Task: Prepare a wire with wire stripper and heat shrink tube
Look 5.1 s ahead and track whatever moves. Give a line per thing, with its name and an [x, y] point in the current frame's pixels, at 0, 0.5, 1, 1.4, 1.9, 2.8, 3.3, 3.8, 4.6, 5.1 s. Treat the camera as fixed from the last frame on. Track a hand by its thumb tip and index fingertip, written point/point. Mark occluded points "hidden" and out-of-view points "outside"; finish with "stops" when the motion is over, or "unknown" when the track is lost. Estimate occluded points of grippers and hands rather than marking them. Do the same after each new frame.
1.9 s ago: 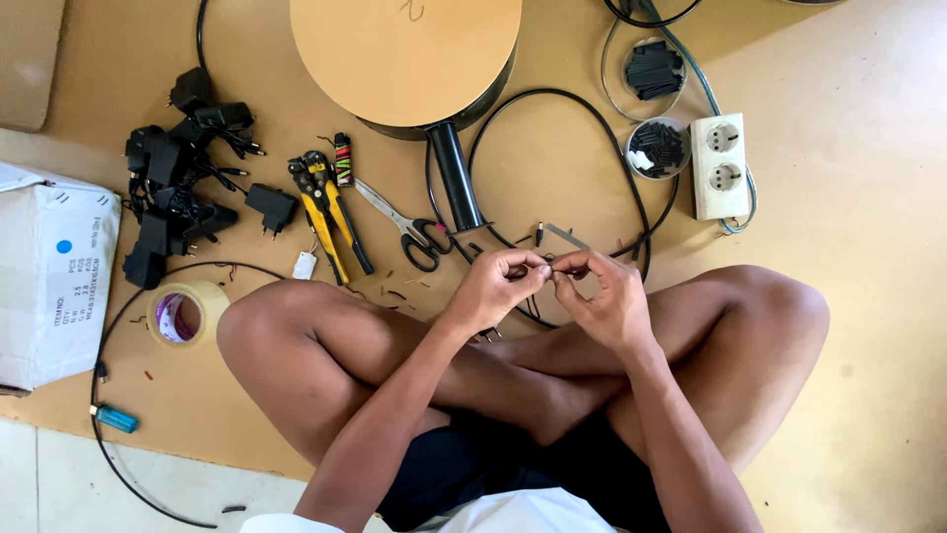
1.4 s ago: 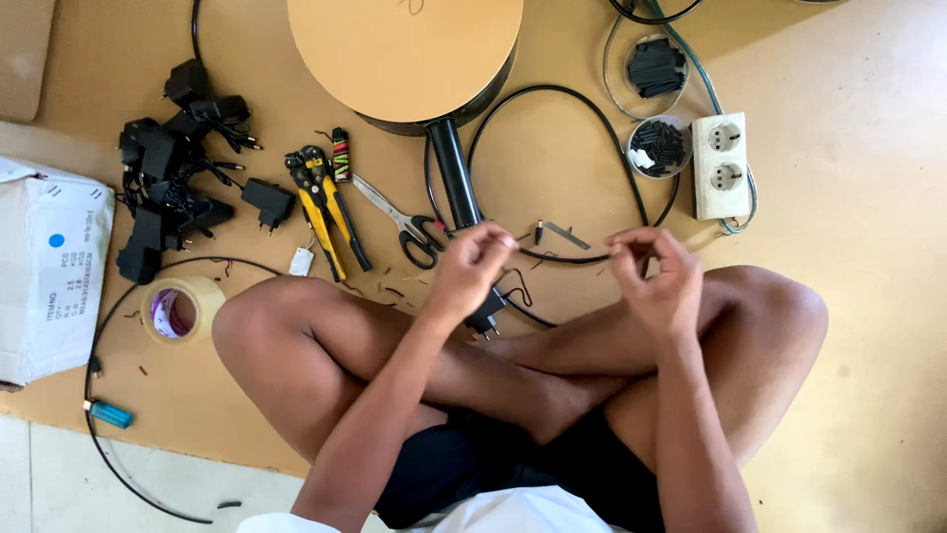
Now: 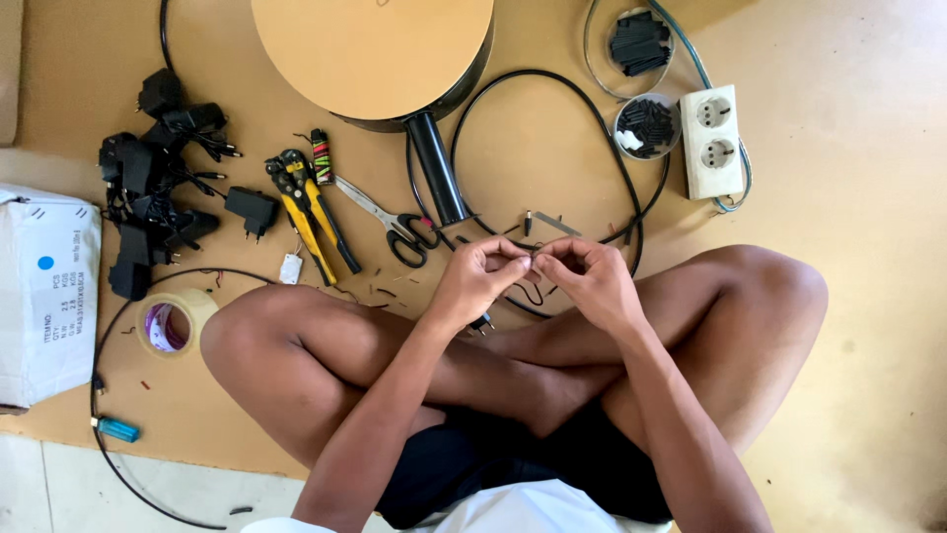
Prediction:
black power adapter with short thin wire: [476, 321] [477, 324] [480, 329] [478, 328] [479, 328] [480, 331] [481, 331] [481, 332] [475, 324] [463, 300]
left hand: [532, 267]/[534, 259] [526, 276]/[530, 264] [534, 280]/[540, 272] [535, 275]/[541, 269] [538, 277]/[544, 271] [535, 282]/[547, 272] [535, 276]/[546, 266] [529, 271]/[540, 265] [515, 260]/[524, 257] [478, 232]/[484, 230]
right hand: [537, 262]/[535, 259] [539, 275]/[542, 269] [544, 276]/[547, 274] [545, 276]/[545, 272] [546, 279]/[548, 279] [544, 280]/[546, 282] [544, 275]/[546, 278] [539, 271]/[546, 280] [543, 271]/[542, 269] [570, 260]/[573, 256]

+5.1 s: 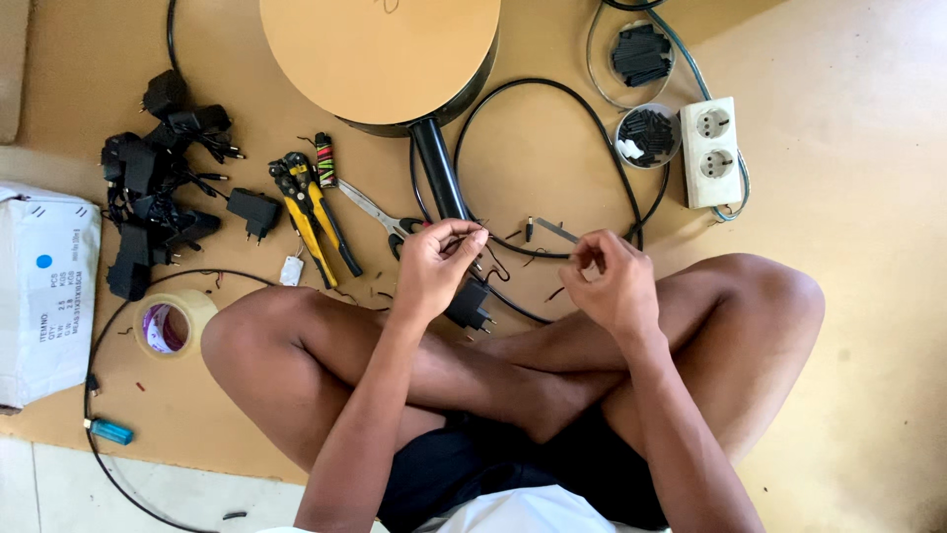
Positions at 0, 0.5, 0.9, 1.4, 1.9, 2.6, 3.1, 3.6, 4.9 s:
black power adapter with short thin wire: [468, 303] [473, 311] [479, 321] [481, 330] stops
left hand: [483, 237]/[489, 235] [503, 244]/[509, 250] [516, 258]/[524, 269] [526, 276]/[532, 283] [524, 288]/[528, 288] [526, 283]/[531, 290] [532, 291]/[533, 296] [535, 293]/[539, 294] [529, 289]/[532, 282]
right hand: [573, 266]/[577, 262] [555, 279]/[550, 272] [544, 266]/[533, 249] [538, 271]/[533, 279] [543, 275]/[538, 282] [541, 284]/[539, 289] [543, 296]/[542, 301] [541, 295]/[540, 299] [537, 286]/[535, 289]

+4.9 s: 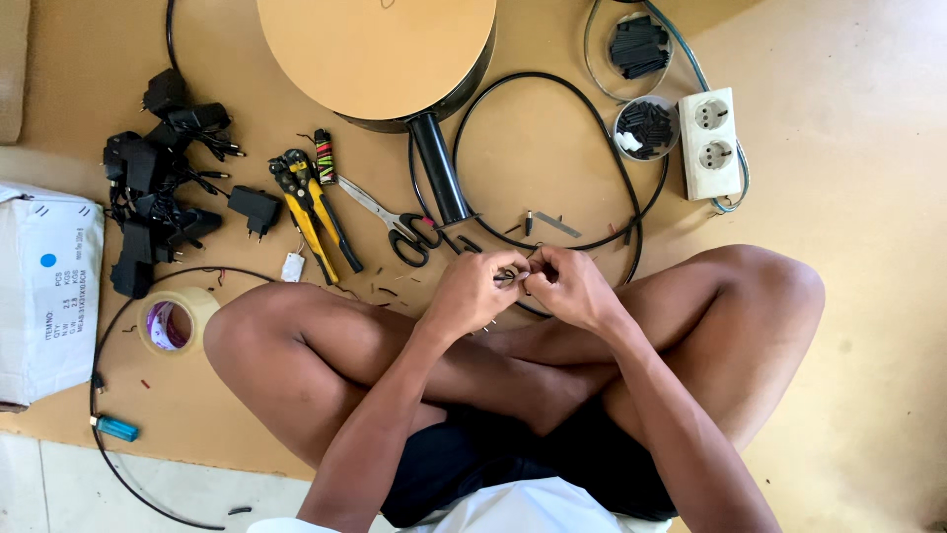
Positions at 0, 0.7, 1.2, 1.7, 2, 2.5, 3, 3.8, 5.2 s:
left hand: [526, 281]/[529, 274] [503, 252]/[506, 255] [507, 250]/[513, 256] [522, 262]/[527, 269] [529, 269]/[532, 274] [537, 272]/[538, 274] [530, 273]/[531, 273] [527, 270]/[530, 277] [522, 262]/[527, 262]
right hand: [534, 278]/[533, 281] [564, 262]/[564, 261] [551, 265]/[546, 256] [544, 260]/[530, 246] [534, 275]/[521, 264] [539, 270]/[535, 262] [533, 263]/[540, 266] [536, 275]/[541, 227] [548, 253]/[539, 235]

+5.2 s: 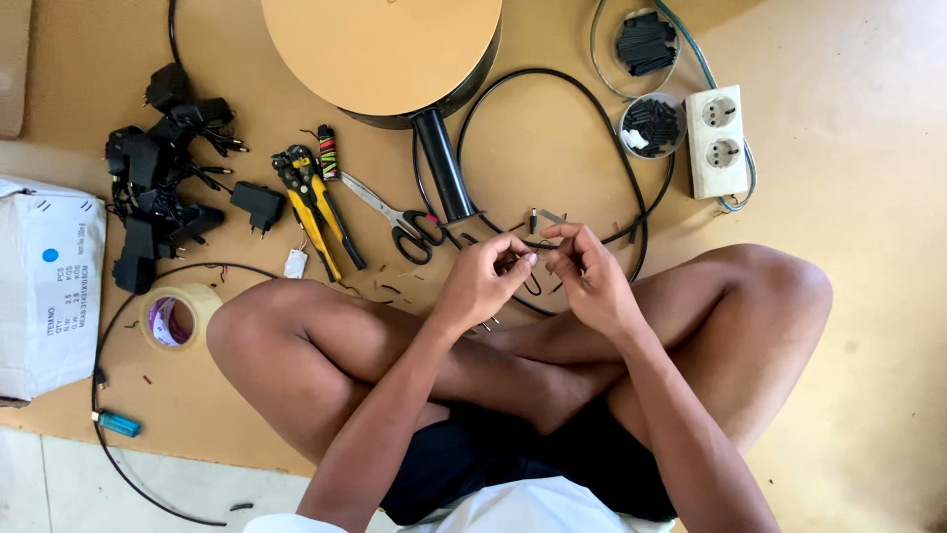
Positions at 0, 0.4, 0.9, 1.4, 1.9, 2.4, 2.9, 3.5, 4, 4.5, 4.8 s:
black power adapter with short thin wire: [485, 323] [485, 322] [463, 297] [377, 285] stops
thick black looped cable: [598, 104] [598, 104] [598, 104] [598, 104] [595, 100] [595, 103] [581, 93] [582, 93] [580, 94] [581, 99] [584, 102]
thin metal cutter blade: [553, 218] [553, 218] [553, 218] [553, 218] [553, 218] [553, 218] [553, 218] [549, 222] [551, 220] [512, 266] [524, 279]
left hand: [528, 260]/[534, 260] [527, 253]/[533, 255] [473, 238]/[480, 236] [262, 200]/[267, 197] [432, 271]/[433, 276] [422, 242]/[410, 216] [525, 260]/[529, 247] [503, 253]/[508, 248] [489, 253]/[488, 246] [484, 258]/[482, 252] [513, 309]/[509, 279]
right hand: [554, 252]/[546, 233] [541, 261]/[554, 210] [562, 246]/[564, 225] [530, 301]/[537, 292] [633, 224]/[656, 195] [652, 209]/[670, 193] [507, 299]/[509, 292] [563, 234]/[564, 231] [559, 231]/[562, 222] [521, 280]/[522, 286] [536, 295]/[539, 299]

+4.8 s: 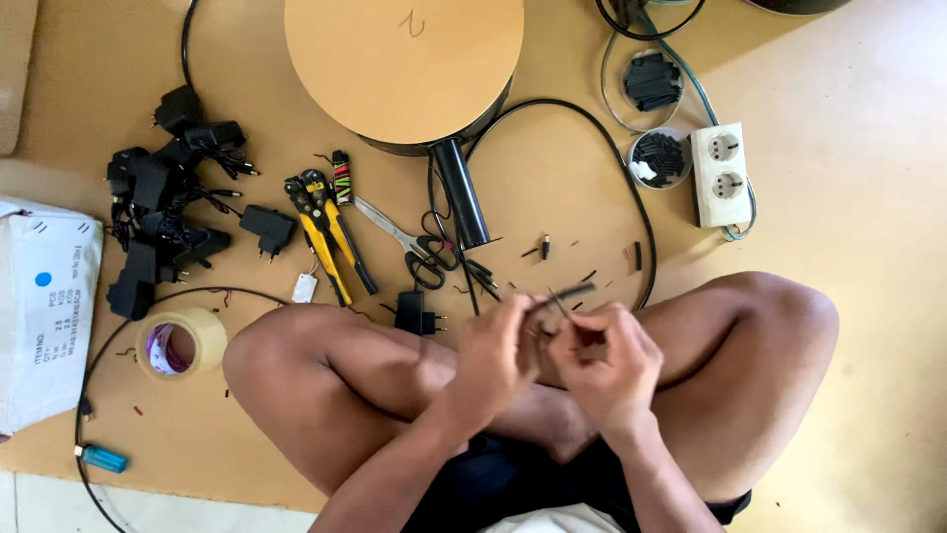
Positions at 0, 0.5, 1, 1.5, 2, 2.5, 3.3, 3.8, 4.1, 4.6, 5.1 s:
thick black looped cable: [604, 132] [604, 162] [630, 186] [627, 184] [637, 184] [635, 185] [646, 187] [652, 193] [652, 200] [659, 210] [666, 207]
thin metal cutter blade: [559, 303] [702, 317] [606, 312] [538, 309] hidden hidden [539, 310] [543, 311] [545, 311] hidden hidden
left hand: [548, 333]/[545, 303] [617, 413]/[626, 433] [468, 305]/[490, 300] [502, 280]/[500, 272] [522, 299]/[521, 289] [523, 303]/[524, 296] [523, 302]/[522, 297] [522, 297]/[526, 310] [522, 296]/[528, 326] [540, 326]/[539, 358] [581, 377]/[576, 409]
right hand: [573, 319]/[577, 323] [680, 330]/[680, 333] [512, 351]/[515, 352] [554, 322]/[552, 321] [557, 308]/[564, 322] [559, 314]/[559, 321] [552, 312]/[557, 329] [554, 314]/[555, 328] [553, 314]/[553, 324] [553, 315]/[555, 322] [534, 304]/[535, 302]

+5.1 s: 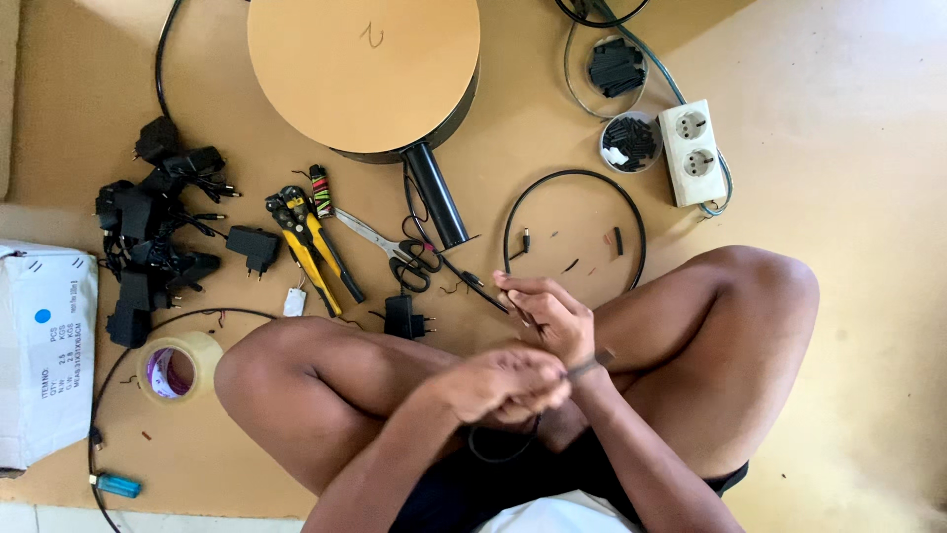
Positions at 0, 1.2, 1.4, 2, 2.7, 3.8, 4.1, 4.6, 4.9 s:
thick black looped cable: [621, 192] [592, 178] [594, 181] [592, 183] [600, 186] [601, 182] [599, 180] [588, 180] [577, 181]
left hand: [555, 367]/[554, 399] [479, 286]/[494, 297] [489, 285]/[503, 310] [492, 304]/[495, 335] [502, 310]/[520, 307] [499, 289]/[493, 276] [488, 281]/[496, 271] [481, 301]/[493, 288] [468, 294]/[485, 299]
right hand: [502, 300]/[502, 298] [562, 285]/[533, 258] [533, 305]/[489, 279] [522, 299]/[486, 271] [497, 306]/[496, 270] [526, 277]/[509, 262] [513, 287]/[494, 277] [504, 299]/[490, 309] [509, 285]/[489, 265]

